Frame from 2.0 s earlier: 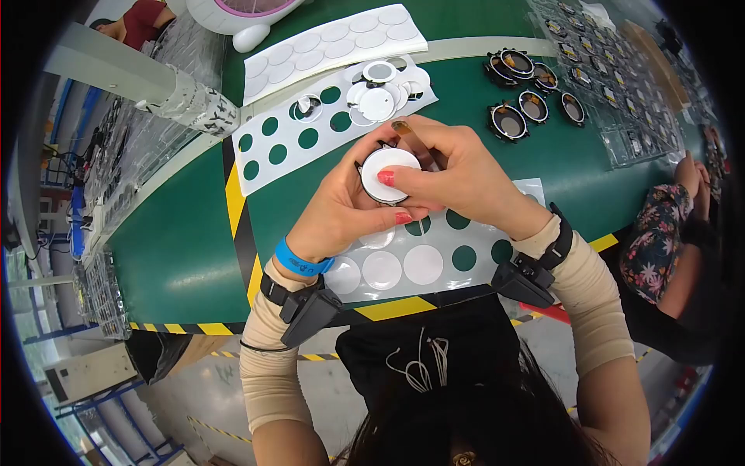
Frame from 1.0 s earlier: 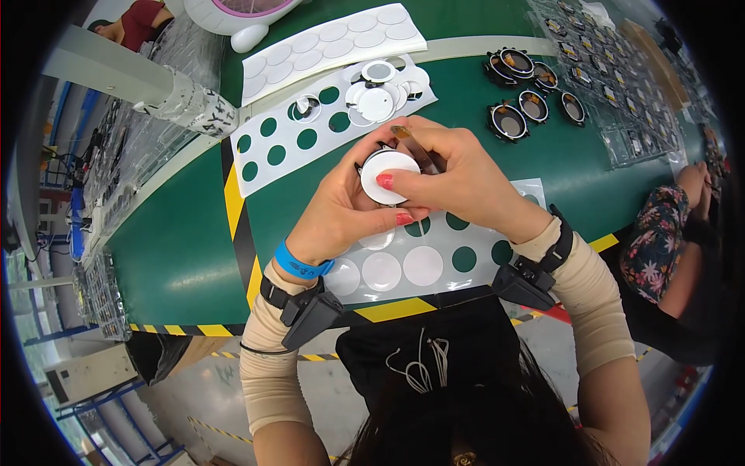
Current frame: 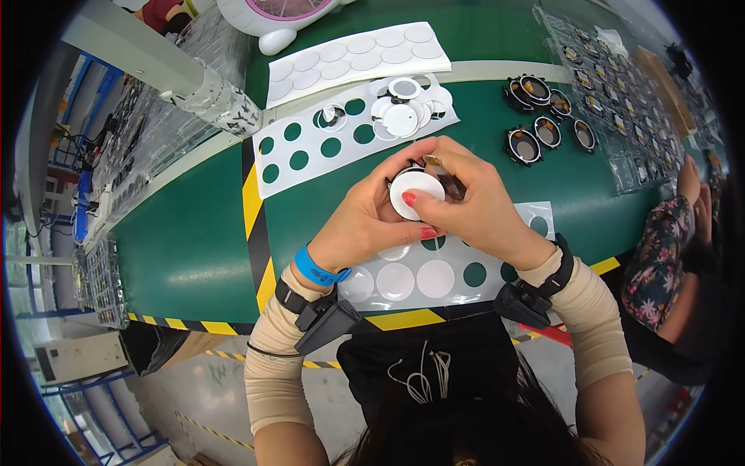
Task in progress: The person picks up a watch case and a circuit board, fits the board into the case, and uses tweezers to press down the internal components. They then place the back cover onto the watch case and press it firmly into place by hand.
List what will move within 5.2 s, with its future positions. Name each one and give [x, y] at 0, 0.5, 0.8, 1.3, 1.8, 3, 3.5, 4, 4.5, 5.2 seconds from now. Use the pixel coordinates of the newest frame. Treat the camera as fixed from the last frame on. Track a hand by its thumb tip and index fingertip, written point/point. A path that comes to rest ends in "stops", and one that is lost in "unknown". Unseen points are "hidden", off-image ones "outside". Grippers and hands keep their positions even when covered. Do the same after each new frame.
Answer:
black round watch case: [416, 192] [413, 189] [418, 192] [419, 195] [395, 178] [386, 179] [386, 189] [388, 193] [368, 169] [347, 153]
metal tweezers with yellow end: [446, 177] [448, 181] [440, 171] [440, 169] [481, 150] [460, 170] [464, 160] [448, 169] [463, 143] [474, 105]
white round adhesive backing disc: [417, 196] [414, 192] [418, 194] [421, 196] [395, 178] [386, 180] [386, 191] [385, 210] [391, 153] [407, 99]
left hand: [432, 235]/[430, 143] [432, 230]/[430, 153] [436, 227]/[433, 155] [438, 225]/[436, 162] [413, 187]/[406, 149] [345, 137]/[401, 152] [337, 136]/[411, 166] [334, 136]/[409, 175] [328, 128]/[382, 141] [294, 119]/[358, 124]
right hand: [417, 197]/[427, 186] [412, 190]/[426, 166] [413, 188]/[421, 159] [411, 193]/[410, 166] [443, 143]/[435, 125] [457, 140]/[434, 170] [472, 111]/[446, 159] [460, 114]/[438, 164] [499, 98]/[456, 136] [501, 81]/[461, 90]

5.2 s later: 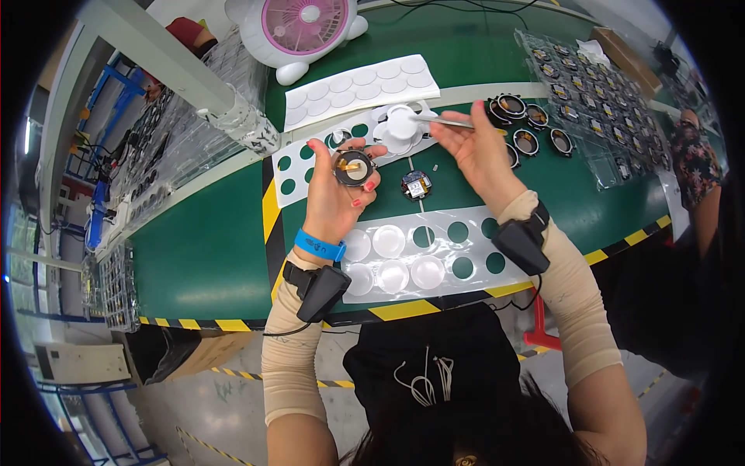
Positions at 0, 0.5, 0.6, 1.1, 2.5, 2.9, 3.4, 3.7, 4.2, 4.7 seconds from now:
black round watch case: [353, 167] [365, 151] [346, 147] [378, 167] [373, 157] [370, 166] [402, 158] [400, 169] [424, 160] [537, 159]
metal tweezers with yellow end: [459, 123] [471, 119] [459, 123] [431, 175] [471, 155] [456, 143] [433, 152] [425, 171] [423, 165] [540, 174]
left hand: [310, 137]/[362, 142] [340, 113]/[379, 129] [321, 120]/[364, 124] [349, 147]/[392, 140] [367, 170]/[374, 131] [393, 190]/[368, 138] [400, 194]/[385, 148] [388, 182]/[388, 167] [403, 158]/[403, 155] [506, 103]/[503, 111]
right hand: [481, 101]/[447, 112] [472, 98]/[448, 107] [458, 111]/[438, 110] [413, 181]/[402, 165] [445, 138]/[425, 133] [425, 149]/[413, 136] [418, 174]/[408, 135] [417, 181]/[404, 144] [403, 172]/[400, 144] [534, 154]/[539, 139]

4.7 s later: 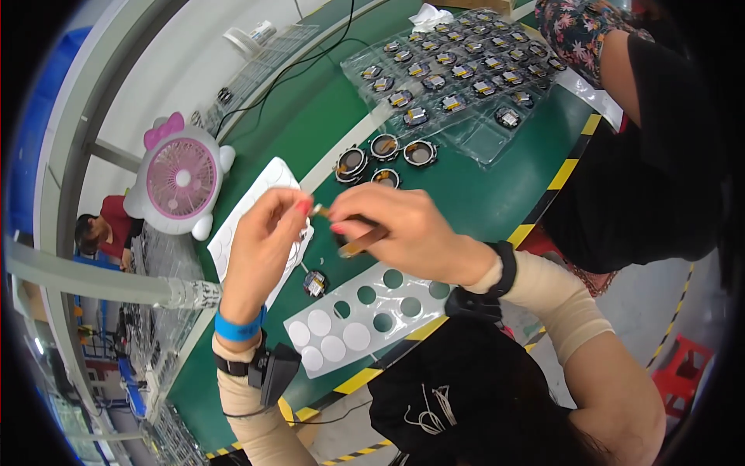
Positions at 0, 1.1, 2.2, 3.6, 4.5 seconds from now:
black round watch case: [352, 233] [464, 251] [304, 299] hidden [310, 302]
metal tweezers with yellow end: [363, 242] [485, 236] [319, 314] hidden [323, 319]
round watch circuit board: [416, 116] [386, 113] [277, 305] stops
left hand: [302, 204]/[311, 205] [397, 114]/[393, 114] [284, 306]/[279, 283] [286, 307]/[284, 284] [279, 306]/[286, 286]
right hand: [349, 229]/[341, 216] [457, 240]/[453, 228] [316, 293]/[289, 295] unknown

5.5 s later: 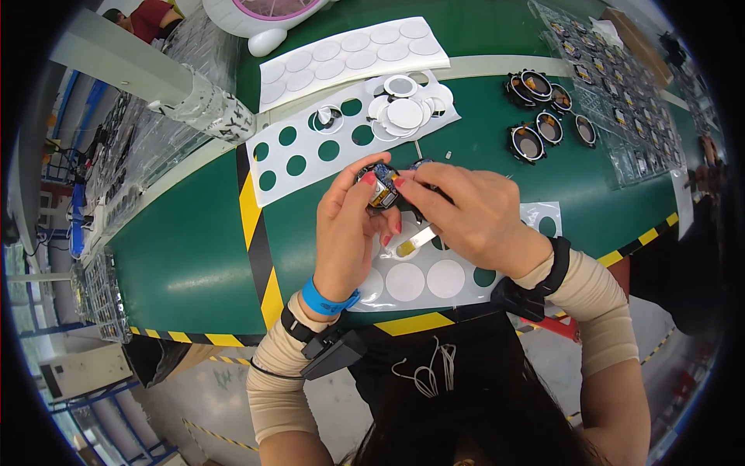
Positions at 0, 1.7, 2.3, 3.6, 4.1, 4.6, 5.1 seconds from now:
metal tweezers with yellow end: [428, 233] [427, 235] [424, 235] [423, 239] [426, 241] [425, 238] [419, 248]
right hand: [432, 206]/[412, 187] [433, 207]/[413, 188] [433, 207]/[413, 188] [430, 213]/[414, 192] [429, 209]/[412, 189] [428, 208]/[415, 189] [427, 220]/[410, 199]

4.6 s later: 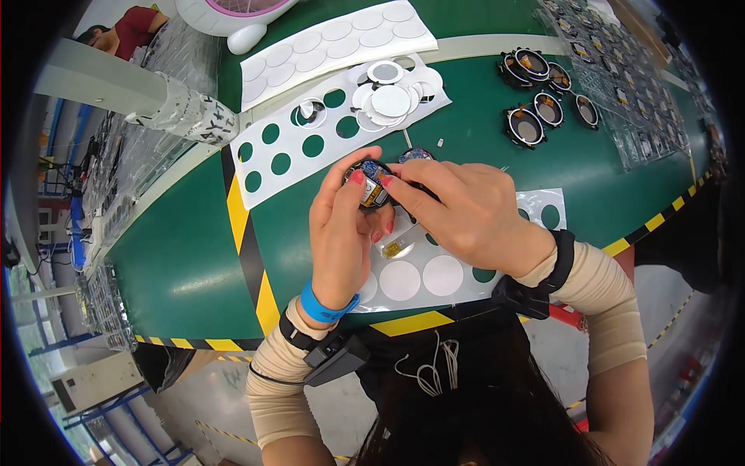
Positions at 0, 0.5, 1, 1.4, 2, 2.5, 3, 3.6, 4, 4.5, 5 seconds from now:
black round watch case: [414, 195] [412, 204] [412, 199] [412, 195] [420, 193] [419, 195] [418, 200] [422, 193] [419, 197] [416, 194] [386, 173]
metal tweezers with yellow end: [417, 234] [411, 246] [417, 239] [422, 233] [425, 233] [420, 234] [417, 241] [422, 232] [419, 237] [422, 233] [448, 162]
round watch circuit board: [369, 183] [359, 190] [361, 185] [369, 183] [368, 184] [370, 186] [367, 190] [372, 186] [369, 190] [366, 186] [327, 155]
left hand: [359, 175]/[381, 153] [370, 180]/[374, 161] [368, 180]/[376, 157] [358, 186]/[377, 150] [358, 185]/[373, 152] [363, 189]/[381, 156] [373, 185]/[378, 162] [368, 191]/[383, 159] [375, 184]/[386, 163] [374, 178]/[380, 157] [330, 137]/[334, 116]

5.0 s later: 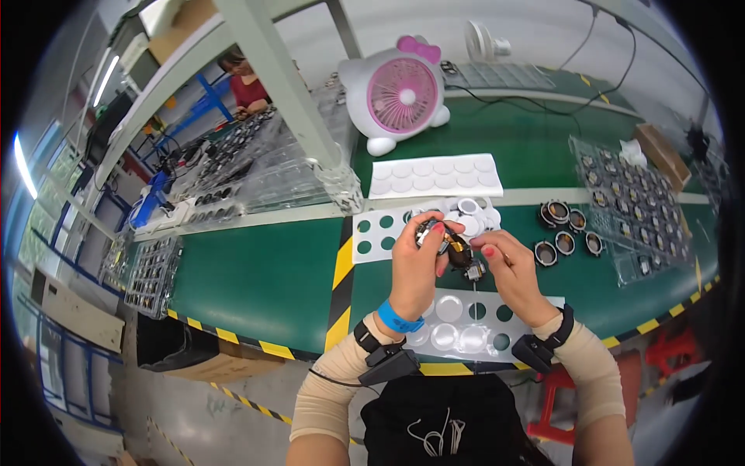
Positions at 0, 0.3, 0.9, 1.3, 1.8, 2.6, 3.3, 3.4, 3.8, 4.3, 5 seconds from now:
black round watch case: [460, 253] [469, 255] [474, 283] [474, 287] [482, 290] [479, 294] [467, 263] [468, 263] [480, 254] [477, 242] [482, 240]
metal tweezers with yellow end: [491, 254] [533, 229] [526, 254] [526, 252] [516, 244] [496, 267] [485, 247] [485, 247] [498, 255] stops
round watch circuit board: [433, 235] [447, 229] [465, 267] [465, 269] [469, 266] [467, 272] [446, 243] [446, 243] [450, 231] [448, 230] [451, 236]
left hand: [438, 226]/[442, 217] [458, 226]/[463, 212] [475, 266]/[479, 257] [475, 269]/[482, 260] [461, 261]/[482, 252] [460, 264]/[478, 259] [434, 238]/[454, 221] [434, 237]/[453, 219] [445, 242]/[447, 208] [449, 243]/[439, 206] [464, 258]/[442, 213]
right hand: [479, 255]/[477, 244] [558, 199]/[518, 206] [513, 251]/[506, 247] [522, 242]/[507, 245] [511, 233]/[499, 231] [479, 262]/[473, 250] [466, 273]/[464, 222] [466, 272]/[464, 221] [491, 247]/[469, 218] [490, 243]/[468, 221] [488, 241]/[465, 224]

